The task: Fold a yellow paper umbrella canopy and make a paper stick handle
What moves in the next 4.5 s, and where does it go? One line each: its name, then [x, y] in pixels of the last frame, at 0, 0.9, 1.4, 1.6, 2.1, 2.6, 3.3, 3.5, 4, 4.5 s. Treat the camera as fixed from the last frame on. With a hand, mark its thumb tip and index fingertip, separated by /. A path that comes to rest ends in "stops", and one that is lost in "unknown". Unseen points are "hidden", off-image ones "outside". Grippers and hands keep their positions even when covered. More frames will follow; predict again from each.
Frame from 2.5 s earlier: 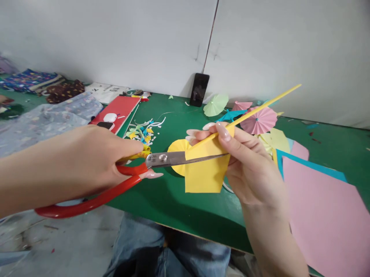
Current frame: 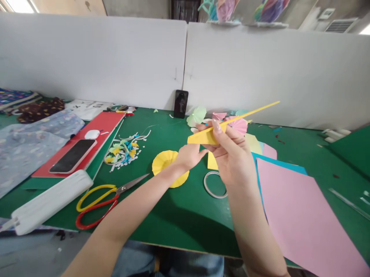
rolled yellow paper stick: [228, 122] [249, 174] [269, 250] [247, 257] [186, 248] [164, 236] outside outside hidden hidden
white tape roll: [216, 184] [216, 184] [201, 202] [200, 236] [160, 226] [151, 221] [148, 255] outside hidden hidden
right hand: [214, 124]/[209, 123] [228, 177]/[221, 177] [246, 256]/[238, 252] [224, 270]/[216, 273] [177, 262]/[173, 267] [161, 242]/[161, 248] outside outside unknown

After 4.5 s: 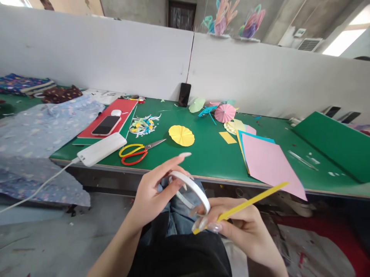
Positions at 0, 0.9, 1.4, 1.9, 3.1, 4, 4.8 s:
rolled yellow paper stick: [238, 209] [231, 220] [224, 214] [234, 215] [228, 212] [224, 221] [232, 228]
white tape roll: [189, 193] [200, 192] [204, 190] [208, 186] [209, 187] [213, 186] [205, 186]
left hand: [180, 179]/[186, 158] [189, 203]/[202, 178] [199, 209]/[211, 200] [200, 211]/[205, 191] [195, 207]/[210, 195] [204, 196]/[211, 182] [216, 218]/[212, 209]
right hand: [212, 228]/[203, 234] [199, 235]/[190, 239] [197, 238]/[189, 236] [201, 225]/[191, 231] [201, 222]/[193, 230] [202, 216]/[189, 220] [206, 222]/[197, 233]

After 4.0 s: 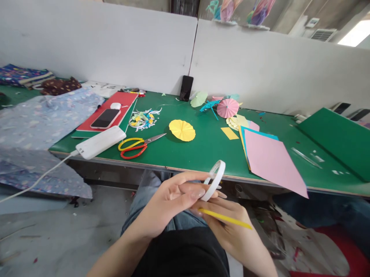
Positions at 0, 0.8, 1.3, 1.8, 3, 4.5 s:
rolled yellow paper stick: [223, 218] [230, 224] [239, 227] [242, 227] [236, 219] [185, 159]
white tape roll: [213, 182] [205, 182] [207, 187] [206, 188] [202, 183] [173, 145]
left hand: [203, 191]/[210, 177] [215, 214]/[211, 205] [212, 206]/[214, 205] [215, 217]/[216, 208] [211, 217]/[209, 198] [172, 129]/[178, 136]
right hand: [200, 211]/[186, 215] [204, 218]/[194, 229] [203, 232]/[198, 242] [205, 235]/[199, 243] [202, 220]/[191, 228] [175, 166]/[170, 171]

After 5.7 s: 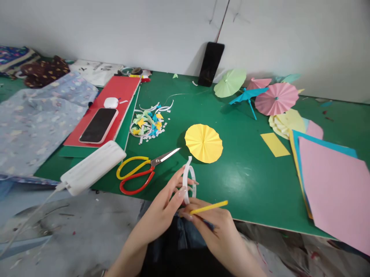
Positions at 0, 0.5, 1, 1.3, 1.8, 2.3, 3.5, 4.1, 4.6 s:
rolled yellow paper stick: [205, 209] [211, 211] [231, 170] [230, 172] [230, 174] [230, 176] [228, 176] [245, 177] [245, 176]
white tape roll: [189, 183] [188, 182] [146, 180] [157, 180] [157, 180] [157, 179] [158, 177] [161, 175] [163, 173]
left hand: [182, 187]/[187, 169] [183, 182]/[186, 166] [166, 195]/[166, 203] [199, 194]/[193, 198] [199, 192]/[199, 196] [200, 189]/[198, 193] [200, 191]/[196, 193] [198, 186]/[197, 182] [202, 185]/[198, 183]
right hand: [187, 214]/[178, 222] [189, 216]/[180, 223] [221, 171]/[215, 169] [217, 172]/[213, 170] [218, 175]/[212, 170] [215, 175]/[208, 168] [215, 175]/[208, 168] [219, 173]/[214, 172] [219, 173]/[214, 174]

